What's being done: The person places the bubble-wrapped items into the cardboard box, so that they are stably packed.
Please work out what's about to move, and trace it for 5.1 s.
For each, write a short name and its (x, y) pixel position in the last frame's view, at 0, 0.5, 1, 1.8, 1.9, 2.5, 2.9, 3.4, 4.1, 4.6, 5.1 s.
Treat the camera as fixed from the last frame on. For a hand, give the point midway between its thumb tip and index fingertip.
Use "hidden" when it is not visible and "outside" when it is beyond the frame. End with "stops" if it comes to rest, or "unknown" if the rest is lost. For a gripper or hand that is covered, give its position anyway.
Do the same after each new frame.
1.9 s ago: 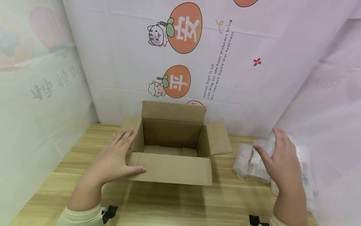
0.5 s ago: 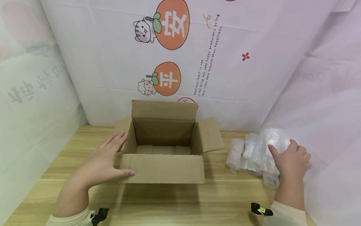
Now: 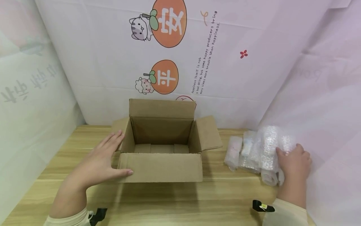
bubble-wrapped item with magenta print: (288, 157) (287, 157) (290, 155) (284, 140) (277, 134) (254, 119) (236, 110) (207, 100) (170, 98) (151, 109) (146, 116)
right hand: (292, 147) (292, 154) (297, 149) (287, 131) (281, 126) (258, 113) (241, 105) (214, 96) (181, 96) (163, 108) (156, 114)

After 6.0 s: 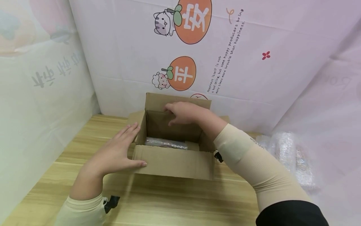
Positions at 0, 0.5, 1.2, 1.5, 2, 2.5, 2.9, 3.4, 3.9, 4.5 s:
bubble-wrapped white item with red mark: (288, 153) (288, 153) (288, 153) (288, 153) (288, 153) (288, 153) (288, 153) (292, 157) (292, 157) (294, 147)
right hand: (170, 118) (176, 112) (201, 100) (219, 99) (256, 108) (290, 123) (297, 143) (293, 152) (293, 153) (294, 142)

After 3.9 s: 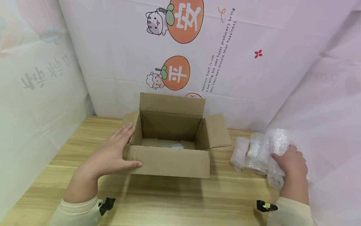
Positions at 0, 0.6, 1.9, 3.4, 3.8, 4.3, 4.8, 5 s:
bubble-wrapped white item with red mark: (281, 153) (281, 142) (263, 117) (200, 102) (181, 111) (174, 118) (171, 121) (167, 137)
right hand: (286, 150) (286, 139) (266, 115) (206, 103) (188, 111) (180, 118) (177, 122) (177, 121)

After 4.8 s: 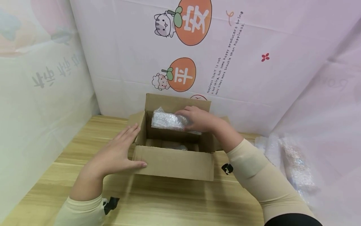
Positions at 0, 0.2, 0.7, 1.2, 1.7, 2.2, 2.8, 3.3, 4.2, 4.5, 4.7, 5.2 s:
bubble-wrapped white item with red mark: (177, 122) (172, 138) (168, 141) stops
right hand: (182, 123) (183, 123) (186, 121) (198, 115) (221, 106) (248, 108) (271, 120) (302, 133) (301, 154) (301, 157) (302, 160) (302, 160)

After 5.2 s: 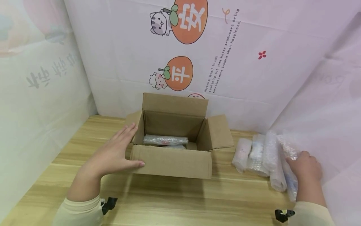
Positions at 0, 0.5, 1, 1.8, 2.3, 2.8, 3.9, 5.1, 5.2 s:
bubble-wrapped item with orange and blue print: (296, 160) (295, 149) (288, 132) (271, 117) (252, 108) (222, 99) (179, 115) (175, 144) (175, 144)
right hand: (299, 157) (299, 148) (291, 132) (273, 116) (255, 108) (227, 101) (183, 116) (180, 121) (181, 120)

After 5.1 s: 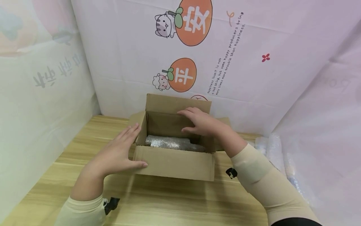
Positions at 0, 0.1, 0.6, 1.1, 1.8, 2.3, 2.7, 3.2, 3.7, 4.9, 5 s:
long slim white bubble-wrapped roll: (276, 154) (276, 154) (276, 154) (276, 154) (276, 154) (276, 154) (284, 164) (281, 163) (281, 159) (263, 120) (259, 117)
right hand: (183, 122) (185, 121) (197, 112) (234, 104) (285, 120) (286, 140) (284, 145) (282, 149) (283, 145) (262, 112) (259, 110)

